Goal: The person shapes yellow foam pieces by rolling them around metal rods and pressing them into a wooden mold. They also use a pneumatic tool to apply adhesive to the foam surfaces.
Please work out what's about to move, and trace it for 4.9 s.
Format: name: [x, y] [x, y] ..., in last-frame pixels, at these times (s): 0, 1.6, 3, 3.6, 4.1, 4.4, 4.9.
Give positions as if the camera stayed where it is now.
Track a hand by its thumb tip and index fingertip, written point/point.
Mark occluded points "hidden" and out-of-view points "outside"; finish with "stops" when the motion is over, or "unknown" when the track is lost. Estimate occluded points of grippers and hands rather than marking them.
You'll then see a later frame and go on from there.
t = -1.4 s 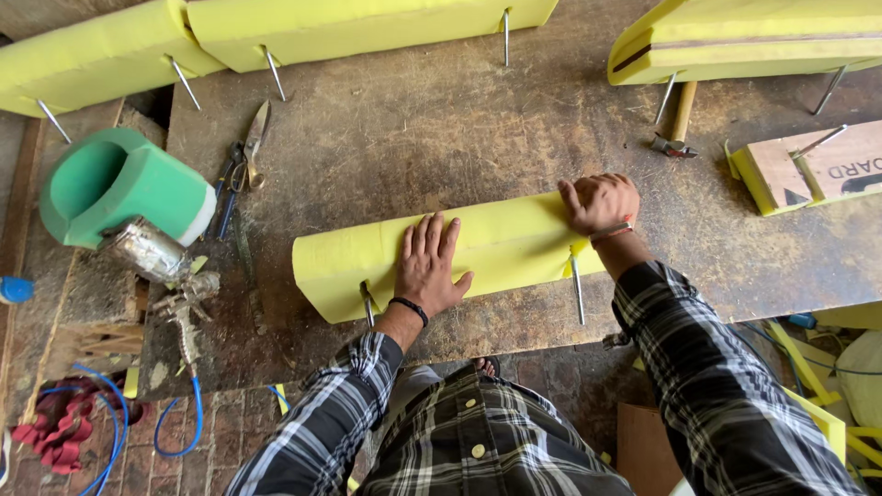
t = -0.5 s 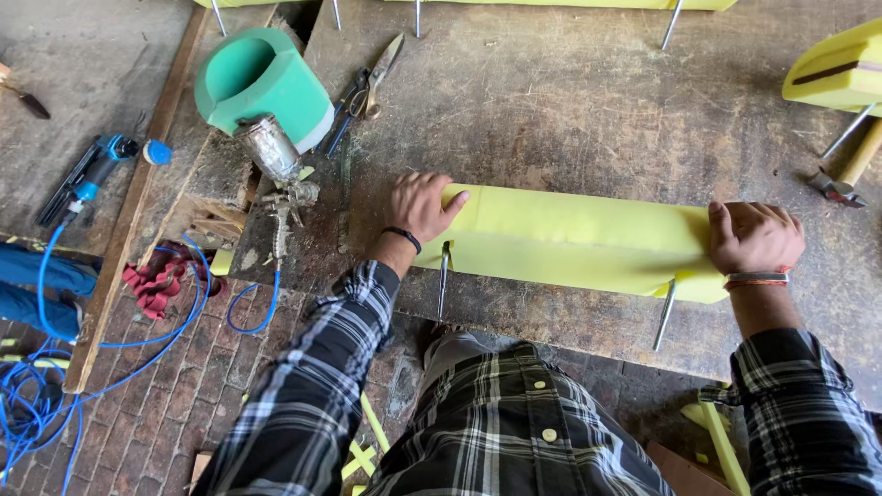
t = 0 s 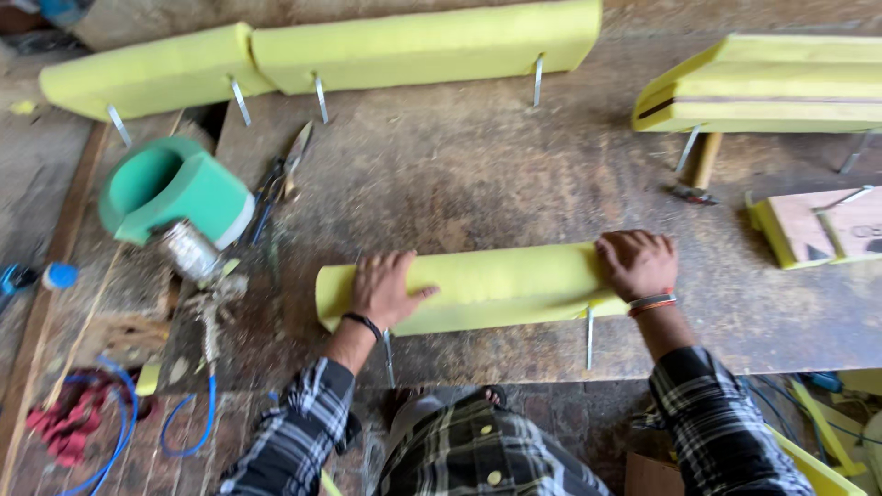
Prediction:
yellow foam-wrapped headrest with metal rods: [485, 287] hidden [794, 19] [794, 19] [794, 19] [794, 19] hidden
printed block board with metal rods: [824, 226] [824, 226] [824, 226] [824, 226] [856, 226] outside [727, 202]
left hand: [437, 287]/[409, 249] [658, 222]/[611, 179] [642, 242]/[600, 197] [724, 293]/[717, 281] [685, 312]/[673, 301] [681, 309]/[670, 295] [620, 337]/[606, 317]

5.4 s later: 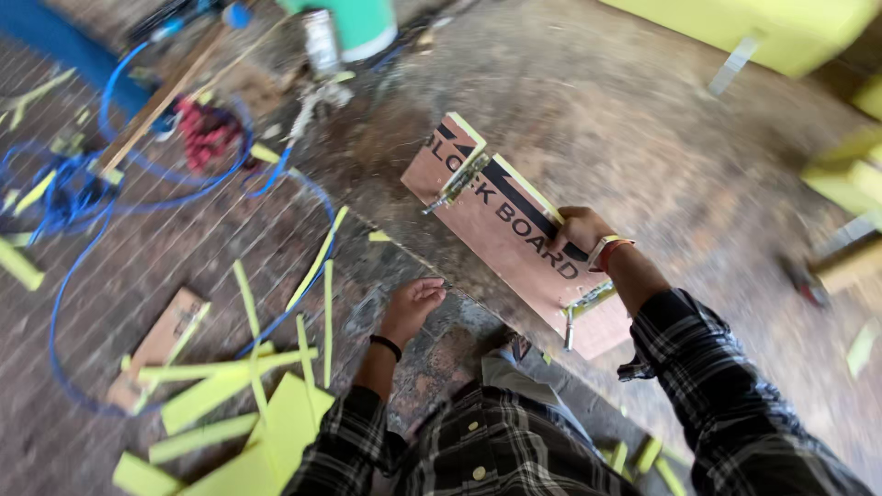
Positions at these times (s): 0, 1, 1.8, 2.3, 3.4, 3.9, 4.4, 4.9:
printed block board with metal rods: [513, 234] [484, 264] [470, 276] [493, 317] stops
square yellow foam sheet: hidden hidden outside outside outside outside [603, 474] [555, 276]
left hand: [446, 290]/[445, 279] [443, 292]/[478, 247] [448, 328]/[520, 274] outside outside outside [388, 376]/[410, 355] [352, 235]/[369, 225]
right hand: [548, 249]/[544, 227] [573, 380]/[582, 379] outside outside outside outside outside [609, 493]/[647, 458]

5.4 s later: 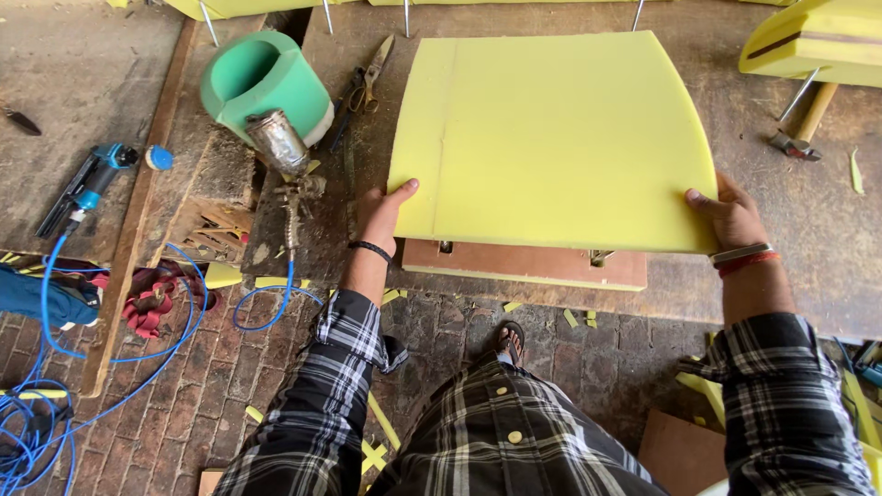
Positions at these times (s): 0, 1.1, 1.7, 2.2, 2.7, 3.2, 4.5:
square yellow foam sheet: [551, 141] [529, 161] [534, 162] [529, 167] [545, 125] [535, 158] [531, 163]
left hand: [416, 181]/[414, 184] [435, 210]/[416, 193] [432, 209]/[411, 192] [430, 207]/[421, 206] [428, 196]/[402, 195] [425, 214]/[417, 203] [426, 231]/[414, 215]
right hand: [685, 189]/[685, 160] [624, 234]/[645, 216] [640, 232]/[658, 215] [644, 222]/[658, 220] [657, 208]/[668, 203] [644, 218]/[658, 210] [640, 230]/[648, 221]

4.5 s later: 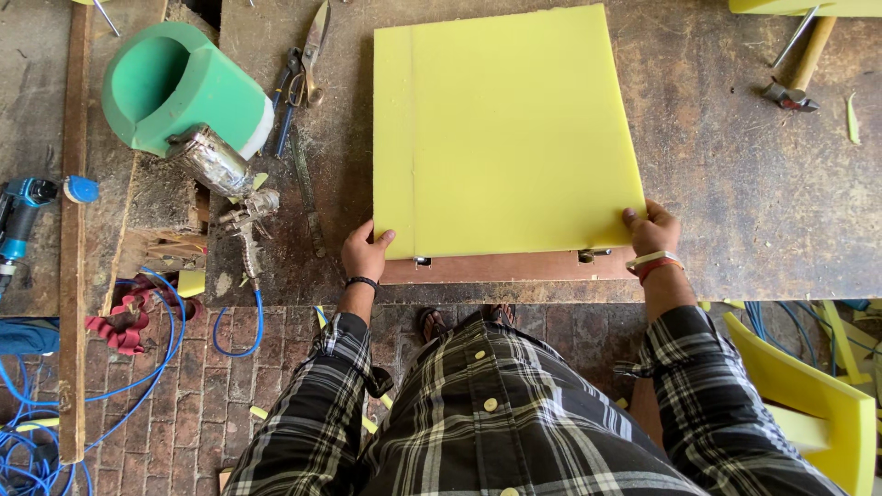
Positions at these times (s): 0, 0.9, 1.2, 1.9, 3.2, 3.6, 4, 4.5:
square yellow foam sheet: [502, 135] [502, 140] [494, 142] [501, 117] [511, 157] [501, 159] stops
left hand: [396, 228]/[380, 211] [391, 224]/[368, 202] [513, 229]/[510, 198] [567, 223]/[566, 197] [585, 279]/[586, 267] [575, 278]/[576, 270] [586, 281]/[571, 264] [562, 256]/[561, 249]
right hand: [625, 201]/[633, 190] [609, 217]/[626, 215] [613, 224]/[633, 215] [577, 216]/[576, 193] [606, 282]/[606, 261] [591, 288]/[593, 271] [609, 291]/[620, 267] [620, 262]/[606, 264]

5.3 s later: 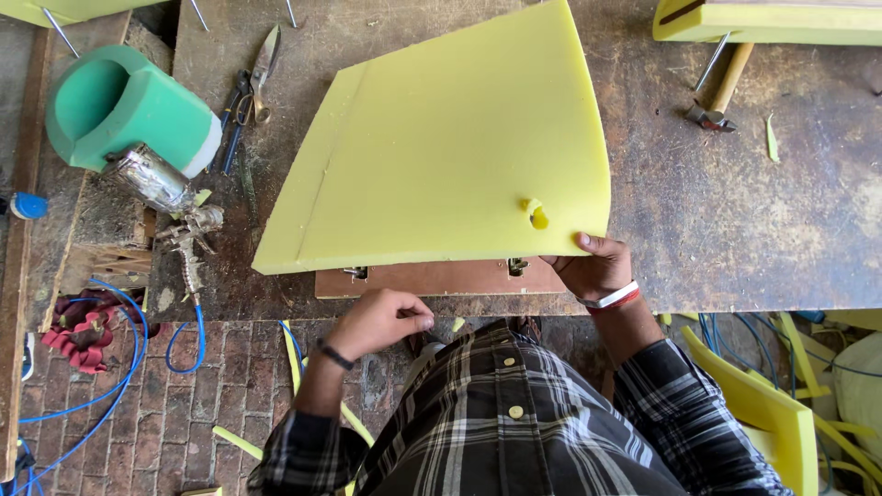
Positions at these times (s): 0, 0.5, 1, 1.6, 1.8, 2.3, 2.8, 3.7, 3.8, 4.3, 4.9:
square yellow foam sheet: [452, 152] [451, 156] [443, 172] [443, 126] [444, 155] [440, 160] [441, 162] [440, 149] [441, 149] [441, 154] [393, 147]
left hand: [440, 320]/[437, 312] [520, 225]/[510, 224] [453, 273]/[456, 274] [277, 226]/[293, 227] [325, 240]/[324, 231] [320, 249]/[317, 230] [323, 255]/[317, 238] [336, 252]/[327, 221] [337, 252]/[334, 223] [362, 280]/[363, 237] [356, 256]/[345, 228]
right hand: [580, 233]/[552, 204] [566, 252]/[547, 220] [578, 231]/[547, 229] [573, 208]/[562, 186] [551, 218]/[558, 201] [554, 233]/[568, 207] [549, 237]/[570, 214] [549, 231]/[576, 205] [552, 230]/[577, 201] [380, 282]/[375, 241] [351, 252]/[341, 239]

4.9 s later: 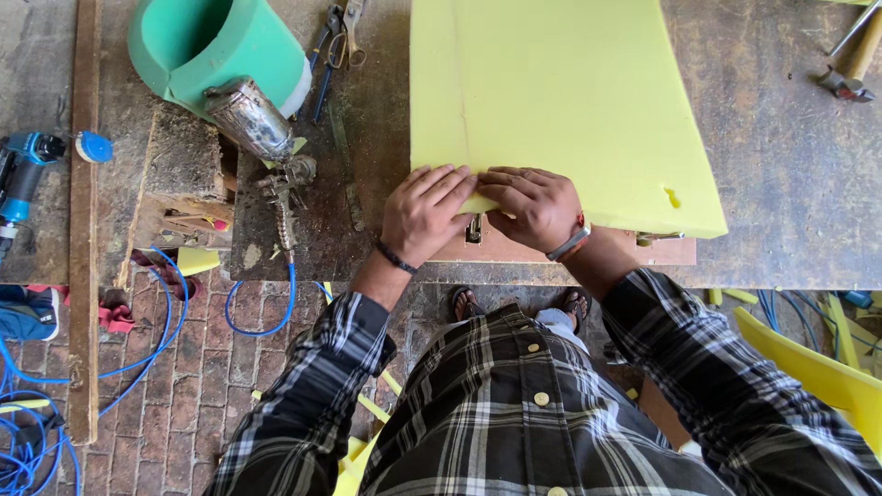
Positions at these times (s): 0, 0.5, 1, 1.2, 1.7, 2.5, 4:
printed block board with metal rods: [606, 248] [606, 248] [606, 248] [606, 248] [606, 248] [606, 248] [558, 219]
square yellow foam sheet: [551, 90] [542, 129] [541, 130] [542, 130] [538, 131] [538, 127] [714, 12]
left hand: [474, 215]/[471, 183] [473, 260]/[473, 232] [470, 256]/[469, 234] [470, 257]/[466, 236] [464, 250]/[462, 226] [464, 237]/[454, 228] [456, 218]/[455, 241]
right hand: [491, 207]/[487, 191] [492, 252]/[484, 237] [490, 251]/[484, 238] [488, 250]/[483, 240] [482, 240]/[475, 233] [490, 255]/[485, 257] [664, 111]/[655, 87]

